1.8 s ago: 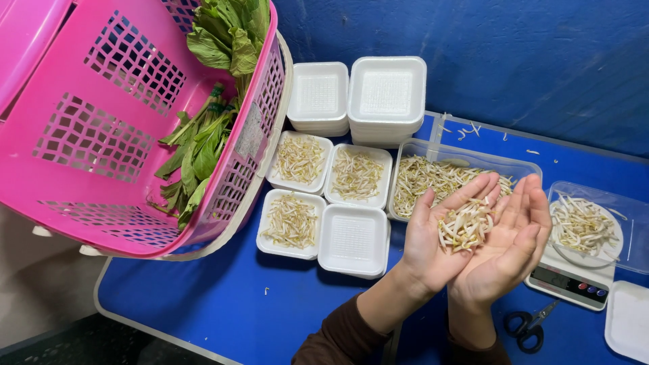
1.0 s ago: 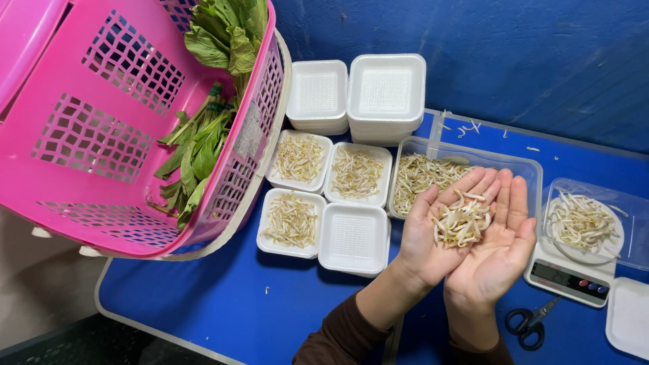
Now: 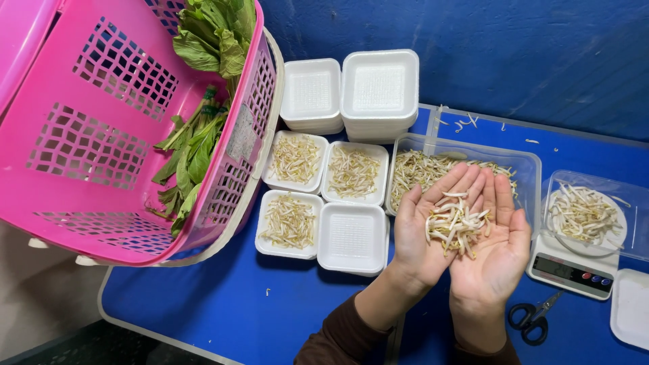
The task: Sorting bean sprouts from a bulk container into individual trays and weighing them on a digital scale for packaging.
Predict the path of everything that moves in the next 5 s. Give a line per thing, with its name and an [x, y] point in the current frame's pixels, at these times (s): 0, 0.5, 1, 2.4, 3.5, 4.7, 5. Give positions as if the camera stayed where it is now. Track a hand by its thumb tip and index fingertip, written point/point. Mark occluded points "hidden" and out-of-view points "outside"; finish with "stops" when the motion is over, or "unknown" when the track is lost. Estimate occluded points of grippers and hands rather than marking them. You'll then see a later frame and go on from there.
handful of bean sprouts: [456, 224] [455, 224] [456, 228] hidden [636, 225] [585, 216] [585, 216]
left hand: [440, 191]/[464, 172] [437, 196]/[459, 171] [442, 198]/[462, 168] [481, 210]/[489, 173] [413, 196]/[429, 177] [403, 198]/[421, 184] [401, 199]/[418, 184]
right hand: [521, 212]/[502, 180] [519, 211]/[498, 180] [512, 210]/[492, 180] [457, 197]/[443, 183] outside outside outside

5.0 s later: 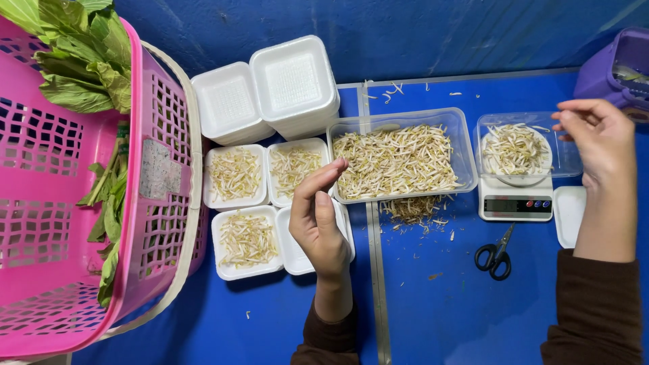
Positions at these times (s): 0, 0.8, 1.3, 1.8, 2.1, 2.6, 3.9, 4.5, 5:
right hand: [565, 114]/[562, 108] [533, 139]/[524, 140] [546, 134]/[539, 137] [545, 135]/[539, 137] [546, 135]/[540, 137] [543, 125]/[538, 127] [505, 140]/[493, 135] [520, 148]/[519, 145] [539, 140]/[529, 141]

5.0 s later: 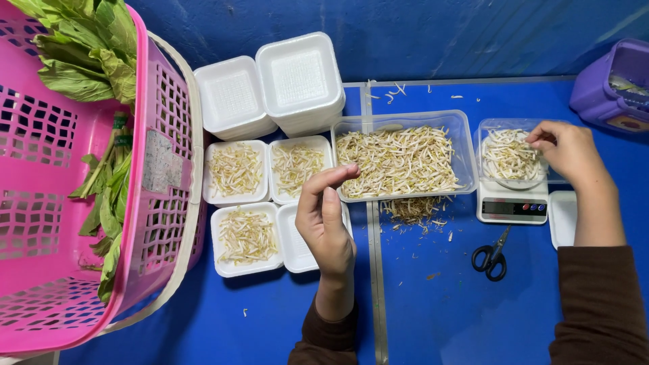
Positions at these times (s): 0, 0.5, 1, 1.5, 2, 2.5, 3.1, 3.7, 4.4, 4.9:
right hand: [538, 144]/[528, 145] [539, 143]/[530, 143] [540, 144]/[530, 144] [488, 150]/[481, 148] [536, 136]/[535, 135] [529, 161]/[526, 159] [538, 158]/[537, 156] [537, 157]/[537, 155] [531, 160]/[527, 147] [513, 152]/[520, 138]

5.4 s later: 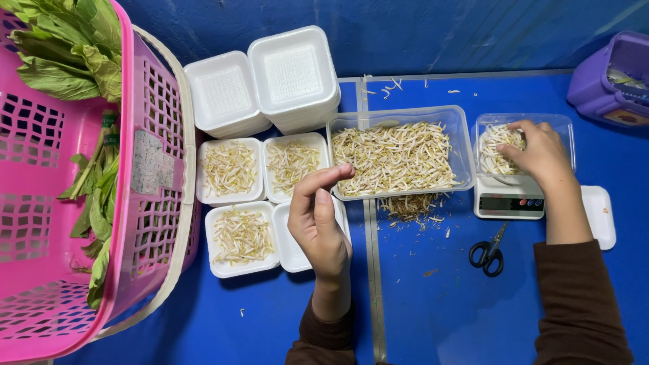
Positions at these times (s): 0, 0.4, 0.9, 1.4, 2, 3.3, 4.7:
left hand: [320, 190]/[338, 173] [323, 191]/[340, 174] [323, 191]/[340, 174] [323, 191]/[340, 173] [322, 191]/[339, 173] [271, 263]/[298, 245] [235, 282]/[236, 269]
right hand: [500, 148]/[510, 128] [508, 140]/[513, 141] [530, 134]/[530, 141] [540, 131]/[543, 138] [541, 132]/[543, 138] unknown

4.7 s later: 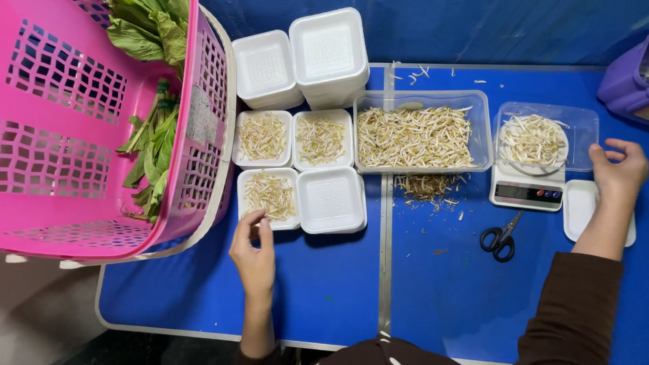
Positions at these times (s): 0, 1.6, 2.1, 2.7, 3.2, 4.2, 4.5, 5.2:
handful of bean sprouts: [532, 141] [510, 197] [434, 211] [423, 226] [418, 219] [391, 232] [393, 225] [379, 218]
small clear plastic container: [548, 138] [515, 194] [448, 204] [434, 213] [422, 218] [403, 240] [399, 243] [398, 248]
white foam tray: [330, 200] [370, 241] [378, 239] [382, 237] [388, 236] [392, 232] [391, 231] [382, 217]
left hand: [263, 222]/[265, 212] [344, 254]/[335, 248] [355, 264]/[348, 219] [371, 270]/[345, 216] [382, 270]/[349, 218] [386, 268]/[355, 212] [384, 268]/[354, 211] [367, 255]/[349, 197]
right hand: [594, 145]/[608, 142] [586, 265]/[544, 227] [506, 191]/[506, 163] [495, 200]/[489, 172] [489, 212]/[479, 180] [462, 235]/[417, 214] [463, 234]/[421, 216] [471, 254]/[440, 252]

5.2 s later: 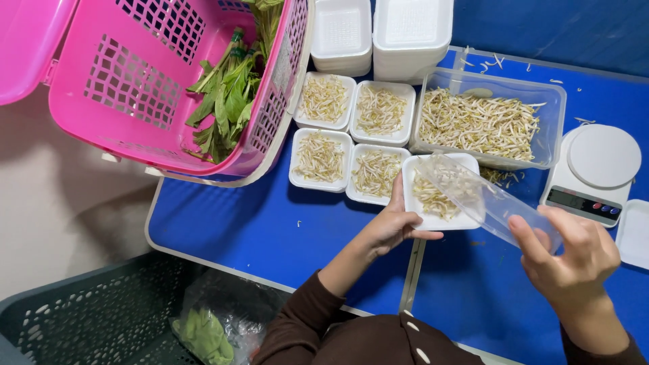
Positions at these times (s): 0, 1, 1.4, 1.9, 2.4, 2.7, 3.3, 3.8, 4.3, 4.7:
small clear plastic container: [487, 203] [501, 217] [515, 222] [554, 227] outside [647, 146] [627, 146] [626, 146] [637, 137] [637, 137]
white foam tray: [442, 192] [447, 198] [448, 198] [449, 194] [444, 193] [439, 193] [443, 192] [446, 193] [448, 192] [460, 199]
left hand: [420, 224]/[411, 167] [416, 223]/[410, 159] [417, 221]/[424, 160] [415, 218]/[424, 156] [414, 217]/[419, 156] [410, 217]/[414, 158] [414, 215]/[419, 158] [417, 218]/[422, 159] [419, 216]/[420, 155] [430, 222]/[420, 160]
right hand: [545, 231]/[514, 223] [554, 242]/[539, 251] [560, 246]/[559, 270] [609, 270]/[625, 276] outside outside outside outside outside [473, 202]/[459, 184]

